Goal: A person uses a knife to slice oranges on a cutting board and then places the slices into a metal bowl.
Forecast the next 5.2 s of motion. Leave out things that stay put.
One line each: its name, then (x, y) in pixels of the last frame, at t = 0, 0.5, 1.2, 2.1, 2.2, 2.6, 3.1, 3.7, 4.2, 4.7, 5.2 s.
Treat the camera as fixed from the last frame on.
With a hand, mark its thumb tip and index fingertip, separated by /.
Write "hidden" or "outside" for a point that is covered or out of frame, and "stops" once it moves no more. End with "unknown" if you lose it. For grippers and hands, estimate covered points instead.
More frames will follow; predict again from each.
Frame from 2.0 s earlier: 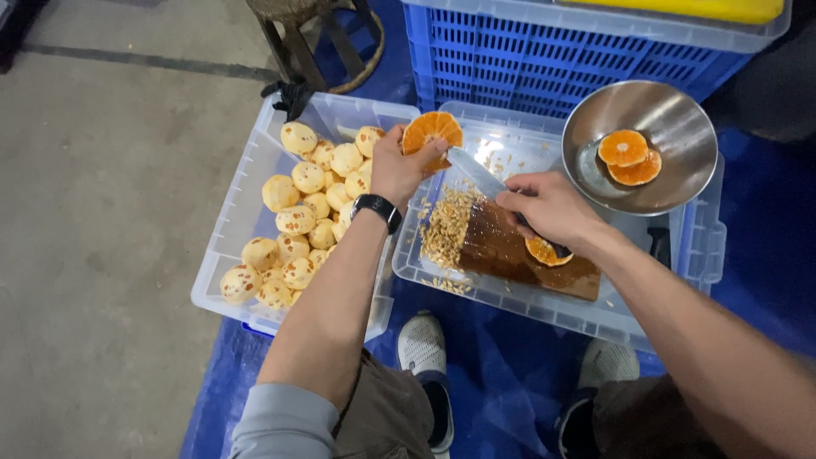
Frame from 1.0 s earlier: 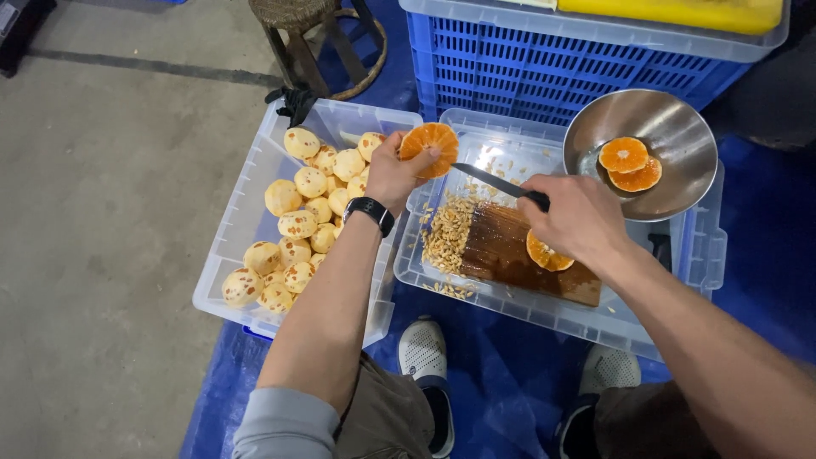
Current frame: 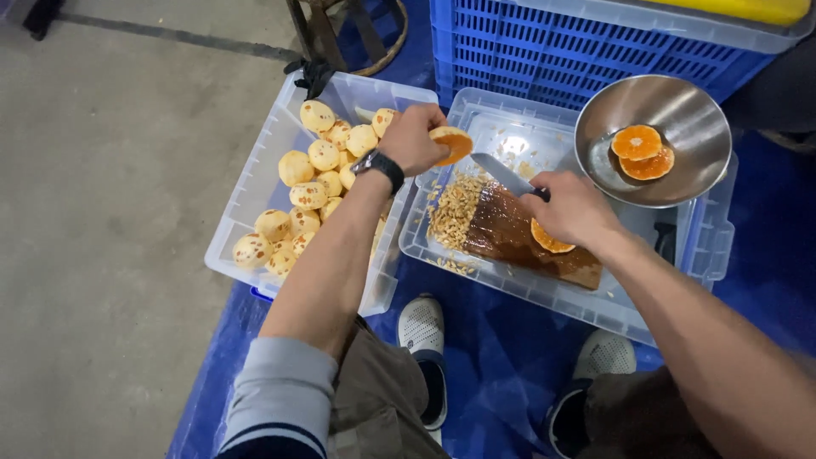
black-handled kitchen knife: (525, 190) (536, 202) (593, 187) (551, 189) (549, 190) (538, 190) (575, 185) (597, 183) (619, 194) (758, 175) (741, 176)
peeled orange slice: (449, 144) (476, 112) (466, 108) (460, 133) (457, 134) (458, 102) (508, 59) (482, 84) (466, 100) (602, 164) (602, 164)
left hand: (447, 152)/(447, 137) (474, 116)/(473, 98) (485, 110)/(469, 101) (473, 130)/(461, 129) (469, 128)/(457, 127) (467, 102)/(460, 86) (518, 72)/(525, 33) unknown
right hand: (524, 199)/(525, 192) (529, 197)/(528, 214) (592, 198)/(584, 210) (540, 196)/(549, 204) (542, 197)/(553, 180) (533, 193)/(538, 218) (567, 178)/(570, 193) (591, 187)/(584, 211) (616, 201)/(627, 228) (750, 186)/(741, 211) (722, 191)/(721, 187)

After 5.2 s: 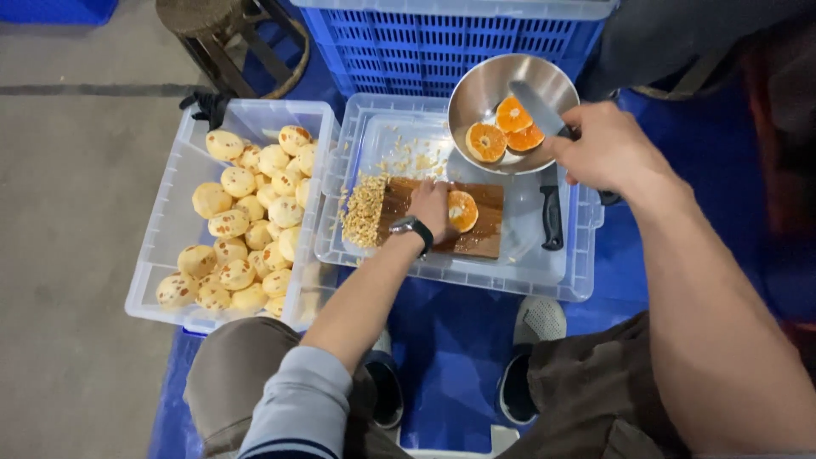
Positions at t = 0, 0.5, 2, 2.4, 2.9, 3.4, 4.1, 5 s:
black-handled kitchen knife: (561, 131) (509, 132) (463, 213) (462, 225) (464, 195) (442, 171) (429, 163) (435, 159)
peeled orange slice: (459, 212) (437, 196) (405, 211) (403, 210) (404, 203) (383, 174) (380, 168) (377, 167)
left hand: (457, 233)/(450, 189) (437, 200)/(432, 182) (381, 219)/(384, 202) (401, 211)/(394, 205) (408, 206)/(400, 190) (391, 175)/(385, 164) (387, 174)/(381, 160) (385, 171)/(379, 161)
right hand: (546, 146)/(553, 144) (508, 148)/(510, 132) (463, 217)/(468, 209) (465, 231)/(464, 218) (462, 200)/(465, 202) (447, 170)/(445, 168) (437, 162)/(438, 168) (445, 160)/(443, 161)

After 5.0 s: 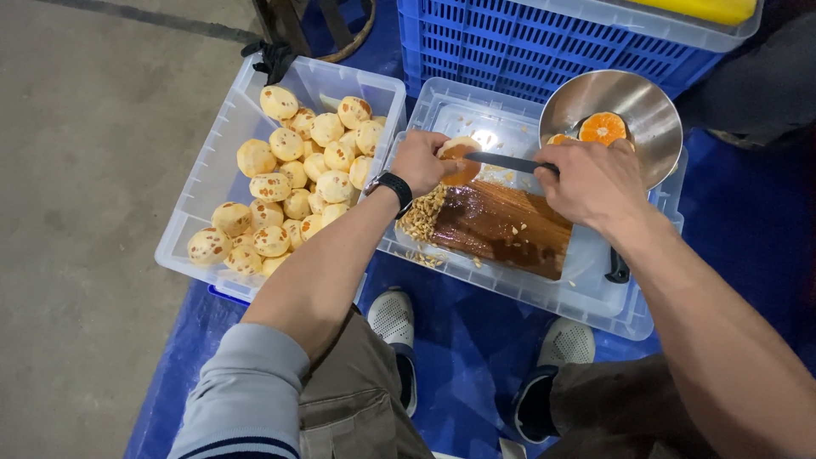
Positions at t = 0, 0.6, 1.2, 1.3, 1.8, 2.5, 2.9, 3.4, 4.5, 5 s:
left hand: (462, 166)/(456, 153) (463, 172)/(461, 159) (463, 170)/(462, 156) (463, 170)/(461, 155) (455, 166)/(450, 151) (456, 160)/(449, 145) (462, 153)/(456, 137) stops
right hand: (546, 170)/(538, 170) (539, 171)/(535, 172) (546, 171)/(536, 168) (543, 169)/(535, 164) (543, 180)/(538, 172) (546, 179)/(539, 169) (559, 164)/(549, 156) (553, 163)/(543, 157) (552, 167)/(542, 161) (545, 169)/(533, 164)

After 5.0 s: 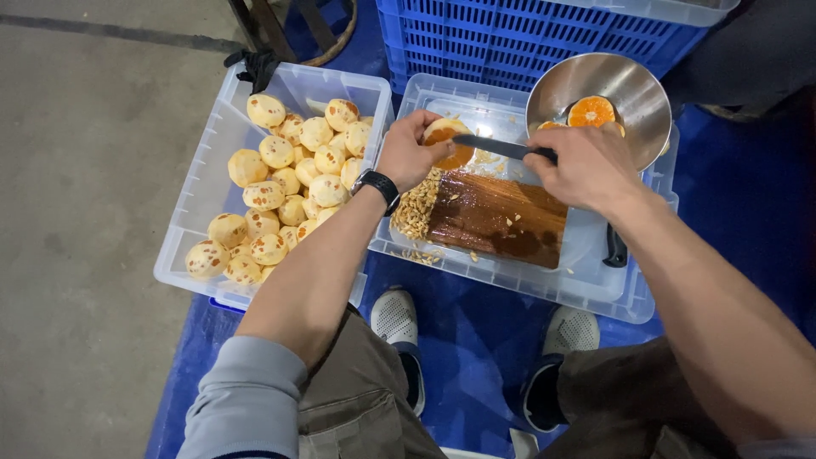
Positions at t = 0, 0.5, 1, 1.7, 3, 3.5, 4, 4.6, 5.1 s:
black-handled kitchen knife: (523, 152) (528, 165) (522, 169) (519, 166) (546, 147) (539, 160) (535, 163) (538, 161) (530, 191)
peeled orange slice: (447, 143) (443, 144) (450, 136) (451, 135) (444, 132) (447, 124) (450, 127) (449, 128) (462, 150)
left hand: (452, 148)/(447, 126) (448, 140)/(441, 129) (456, 137)/(443, 122) (453, 136)/(441, 112) (444, 124)/(438, 112) (464, 132)/(439, 107) (463, 139)/(439, 106) (461, 142)/(443, 112) (467, 158)/(470, 137)
right hand: (536, 159)/(524, 154) (547, 169)/(534, 167) (530, 171)/(525, 169) (526, 168)/(523, 169) (559, 151)/(555, 154) (551, 158)/(549, 167) (546, 166)/(541, 168) (537, 167)/(539, 170) (522, 191)/(520, 201)

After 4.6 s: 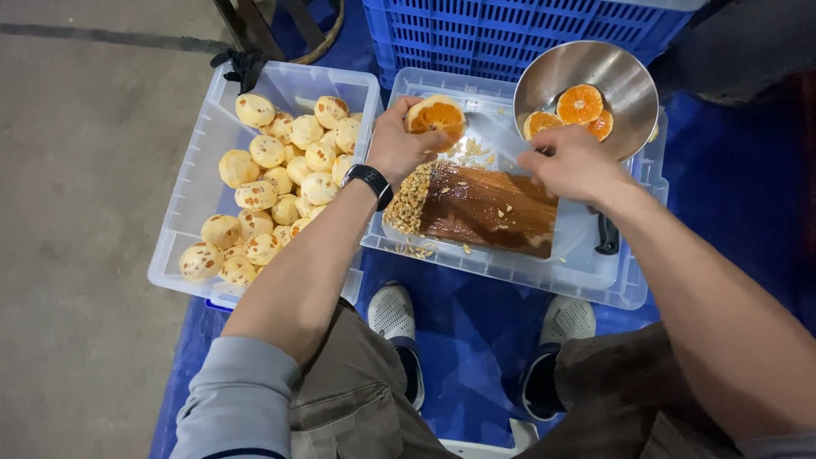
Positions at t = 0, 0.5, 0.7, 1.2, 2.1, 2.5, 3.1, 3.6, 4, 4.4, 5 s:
black-handled kitchen knife: (525, 152) (518, 183) (513, 177) (514, 158) (525, 157) (519, 165) (513, 159) (517, 155) (517, 160) (511, 153) (516, 159)
peeled orange slice: (436, 122) (450, 144) (455, 143) (456, 129) (434, 157) stops
left hand: (448, 136)/(430, 106) (455, 151)/(457, 131) (454, 154)/(459, 133) (453, 154)/(450, 125) (439, 145)/(428, 130) (440, 140)/(433, 125) (438, 140)/(434, 120) (434, 132)/(426, 112) stops
right hand: (524, 158)/(527, 161) (511, 183)/(509, 193) (508, 180)/(505, 189) (509, 167)/(508, 165) (534, 159)/(529, 154) (526, 165)/(523, 173) (527, 163)/(518, 161) (532, 160)/(525, 158) (527, 162)/(520, 159) stops

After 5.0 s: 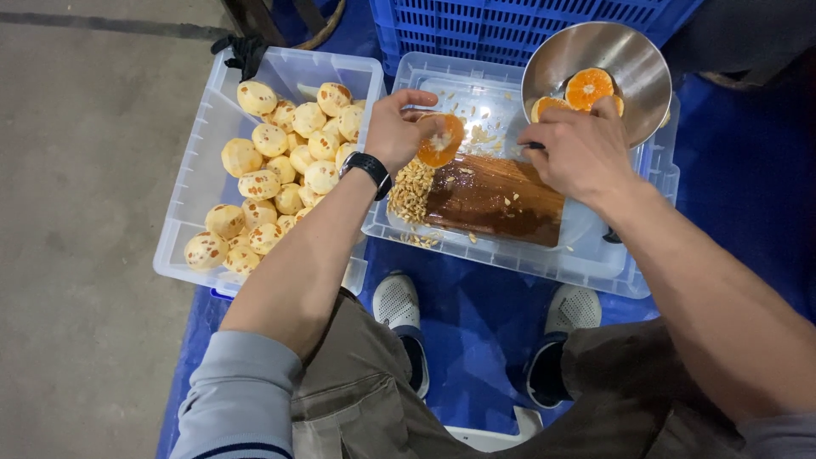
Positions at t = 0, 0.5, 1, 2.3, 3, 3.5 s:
peeled orange slice: (439, 139) (444, 124) (453, 143) (437, 116) stops
left hand: (441, 120)/(433, 99) (448, 115)/(435, 97) (453, 128)/(446, 123) (446, 119)/(424, 93) (444, 117)/(429, 100) (447, 119)/(435, 95)
right hand: (532, 149)/(527, 143) (521, 171)/(522, 179) (525, 160)/(525, 160) (543, 158)/(538, 164) (535, 158)/(533, 151) (542, 149)/(539, 147)

